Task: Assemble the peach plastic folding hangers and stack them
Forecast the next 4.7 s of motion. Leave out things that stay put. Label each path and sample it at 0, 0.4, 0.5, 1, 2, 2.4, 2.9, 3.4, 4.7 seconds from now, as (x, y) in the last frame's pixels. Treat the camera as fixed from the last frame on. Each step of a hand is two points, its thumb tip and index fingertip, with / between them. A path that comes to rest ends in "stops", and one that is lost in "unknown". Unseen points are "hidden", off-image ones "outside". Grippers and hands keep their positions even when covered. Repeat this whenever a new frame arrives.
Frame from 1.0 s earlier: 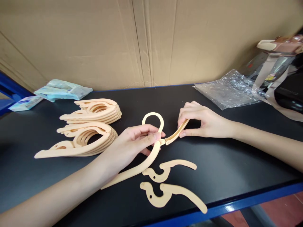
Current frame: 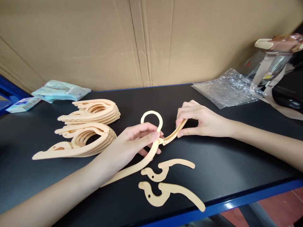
peach hanger hook with one arm: (151, 154) (151, 153) (151, 152) (151, 153) (151, 152) (150, 151) (148, 150) (148, 150) (161, 137)
peach plastic hanger arm: (176, 132) (175, 135) (175, 134) (176, 131) (175, 134) (175, 134) (175, 136) (175, 135) (182, 124)
left hand: (164, 130)/(163, 140) (167, 132)/(162, 140) (168, 132)/(162, 139) (166, 130)/(163, 138) (167, 136)/(159, 143) (167, 134)/(157, 141) (161, 132)/(154, 139) (159, 130)/(153, 140) (167, 142)/(165, 133)
right hand: (176, 137)/(179, 131) (176, 139)/(178, 134) (175, 138)/(178, 133) (177, 135)/(179, 130) (175, 139)/(178, 133) (175, 139)/(179, 134) (174, 140)/(181, 135) (174, 140)/(180, 134) (176, 117)/(190, 121)

